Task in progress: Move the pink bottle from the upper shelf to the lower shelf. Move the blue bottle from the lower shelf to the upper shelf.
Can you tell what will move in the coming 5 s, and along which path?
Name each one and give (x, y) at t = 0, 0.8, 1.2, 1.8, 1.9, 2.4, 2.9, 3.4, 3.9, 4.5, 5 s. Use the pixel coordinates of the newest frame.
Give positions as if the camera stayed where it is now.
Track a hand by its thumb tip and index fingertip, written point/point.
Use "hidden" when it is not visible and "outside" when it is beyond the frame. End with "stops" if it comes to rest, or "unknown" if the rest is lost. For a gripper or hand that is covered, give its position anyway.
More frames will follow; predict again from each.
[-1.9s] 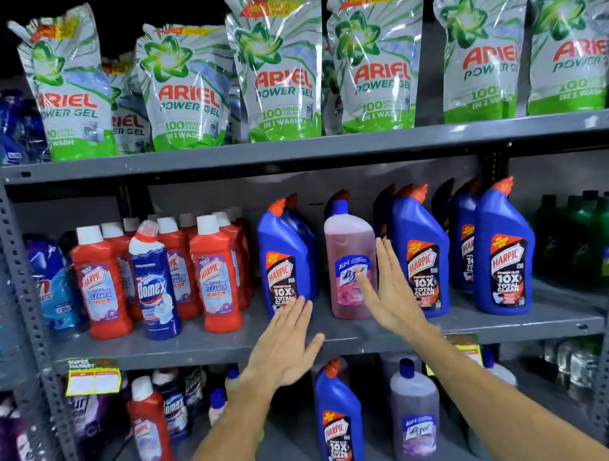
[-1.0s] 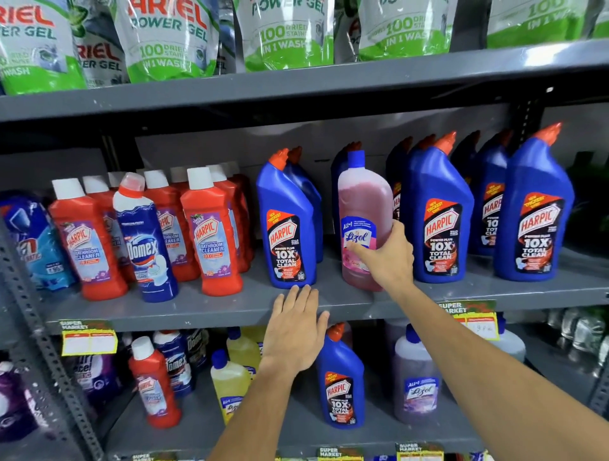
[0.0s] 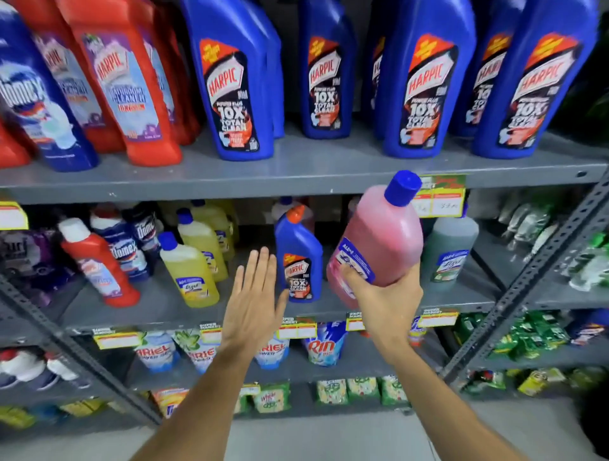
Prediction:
pink Lizol bottle: (378, 242) (338, 253) (339, 251) (332, 252) stops
blue Harpic bottle: (299, 259) (299, 259) (299, 259) (299, 259) (299, 259) (293, 253) (304, 260) (300, 232) (339, 16) (338, 64) (335, 67)
left hand: (286, 287)/(269, 256) (276, 312)/(267, 289) (276, 312)/(267, 290) (276, 313)/(267, 291) (275, 313)/(267, 291) (276, 314)/(267, 291) (275, 313)/(267, 291) (232, 259)/(210, 230) (255, 176)/(242, 144) (254, 178)/(243, 160) (254, 178)/(244, 163)
right hand: (343, 267)/(385, 244) (326, 284)/(350, 274) (329, 289)/(342, 289) (322, 291)/(333, 283) (308, 279)/(319, 262) (290, 260)/(309, 229) (298, 279)/(315, 255) (299, 257)/(315, 213) (332, 21)/outside (326, 98)/(371, 50) (322, 145)/(358, 109)

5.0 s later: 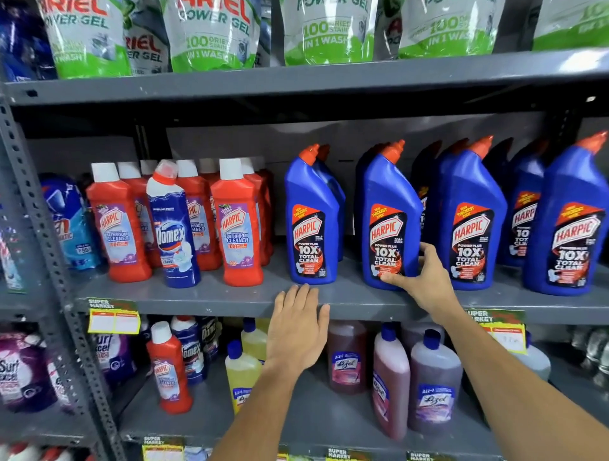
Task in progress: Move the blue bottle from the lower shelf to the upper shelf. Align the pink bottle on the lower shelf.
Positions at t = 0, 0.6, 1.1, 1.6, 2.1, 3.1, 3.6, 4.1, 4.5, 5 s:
pink Lizol bottle: (390, 383) (390, 383) (390, 383) (390, 383) (390, 383) (363, 377) (357, 374) (353, 373) stops
blue Harpic bottle: (390, 221) (386, 218) (385, 217) (384, 271) stops
left hand: (324, 304)/(314, 288) (324, 304)/(314, 288) (324, 304)/(314, 286) (325, 305)/(316, 279) (322, 396)/(315, 355) (306, 440)/(294, 411) stops
right hand: (381, 278)/(409, 248) (381, 274)/(401, 245) (380, 273)/(399, 244) (382, 273)/(414, 239) (381, 361)/(402, 335) (366, 404)/(374, 383) (353, 425)/(366, 406) stops

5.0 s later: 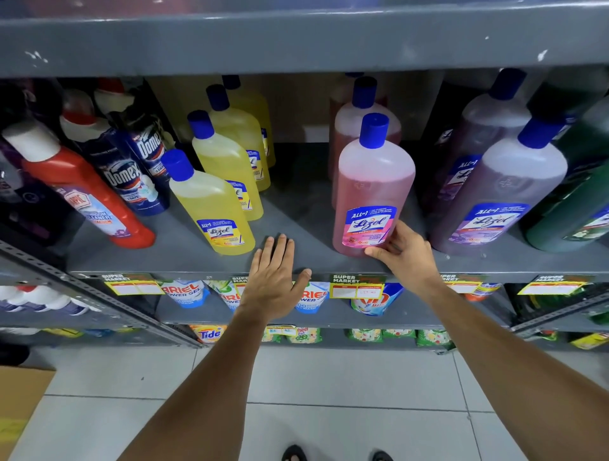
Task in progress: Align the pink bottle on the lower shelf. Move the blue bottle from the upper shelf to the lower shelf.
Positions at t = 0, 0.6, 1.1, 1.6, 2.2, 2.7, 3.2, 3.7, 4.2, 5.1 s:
dark blue Domex bottle: outside outside outside outside outside hidden (11, 218) (134, 189) (153, 172) (113, 175)
left hand: (305, 268)/(288, 237) (289, 260)/(259, 221) outside outside outside outside (84, 265)/(55, 233) (123, 263)/(102, 240) (124, 265)/(105, 240) (121, 270)/(104, 242)
right hand: (367, 252)/(378, 228) (359, 257)/(364, 242) outside outside outside unknown

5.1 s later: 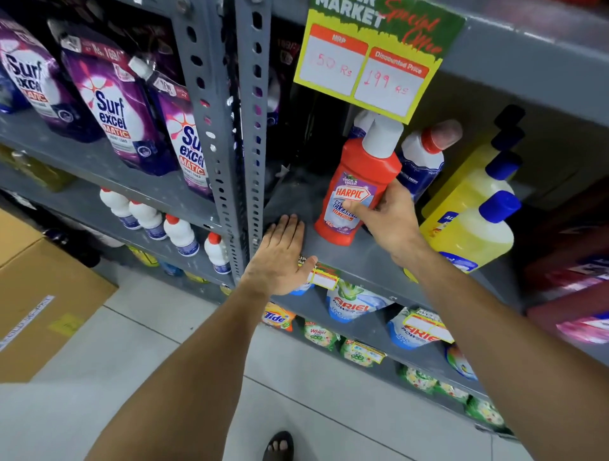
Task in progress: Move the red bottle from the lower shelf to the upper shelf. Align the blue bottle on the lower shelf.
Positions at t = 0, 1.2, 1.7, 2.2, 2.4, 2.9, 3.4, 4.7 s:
dark blue Domex bottle: (419, 166) (419, 166) (419, 166) (419, 166) (419, 166) (419, 166) (419, 166) (362, 191)
red Harpic bottle: (356, 185) outside outside outside outside outside outside outside
left hand: (312, 256)/(298, 221) outside (424, 20)/outside (422, 18)/outside (423, 16)/outside (423, 12)/outside (354, 218)/(324, 155) (299, 254)/(293, 225)

